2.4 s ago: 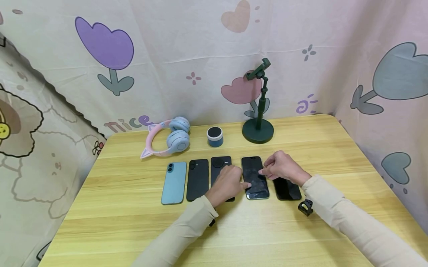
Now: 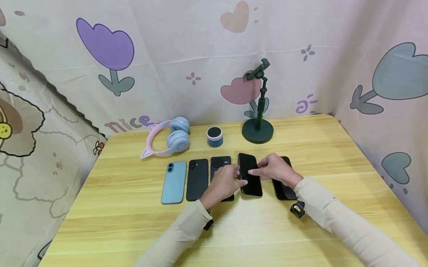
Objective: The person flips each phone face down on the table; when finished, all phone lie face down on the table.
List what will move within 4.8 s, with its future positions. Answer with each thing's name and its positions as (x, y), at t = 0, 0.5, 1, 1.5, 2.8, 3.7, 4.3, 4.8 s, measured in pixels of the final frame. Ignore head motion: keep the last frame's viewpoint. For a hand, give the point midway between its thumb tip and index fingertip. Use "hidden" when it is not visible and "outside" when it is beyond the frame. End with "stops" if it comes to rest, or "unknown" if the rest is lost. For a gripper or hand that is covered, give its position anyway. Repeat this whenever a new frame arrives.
left hand: (241, 176) (241, 174) (243, 172) (245, 173) (250, 180) (248, 188) (246, 190) (246, 191)

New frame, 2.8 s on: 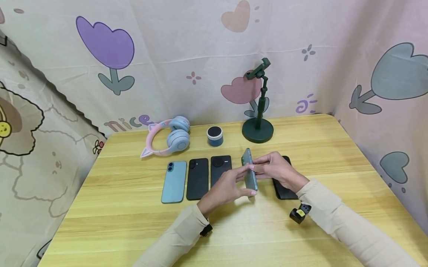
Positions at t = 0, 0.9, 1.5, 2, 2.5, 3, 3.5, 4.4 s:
left hand: (251, 179) (248, 187) (246, 190) (246, 190) (246, 191) (252, 186) (261, 185) (272, 191)
right hand: (247, 166) (253, 168) (253, 173) (253, 175) (253, 176) (259, 171) (275, 166) (289, 174)

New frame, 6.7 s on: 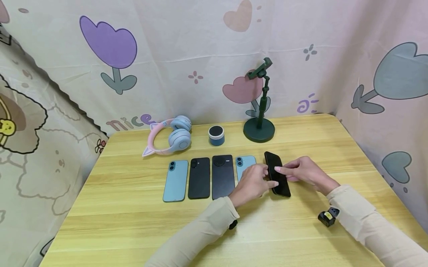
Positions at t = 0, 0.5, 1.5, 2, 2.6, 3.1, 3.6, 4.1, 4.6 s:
left hand: (272, 178) (271, 176) (271, 174) (274, 176) (277, 179) (277, 183) (277, 187) (277, 191) (277, 191)

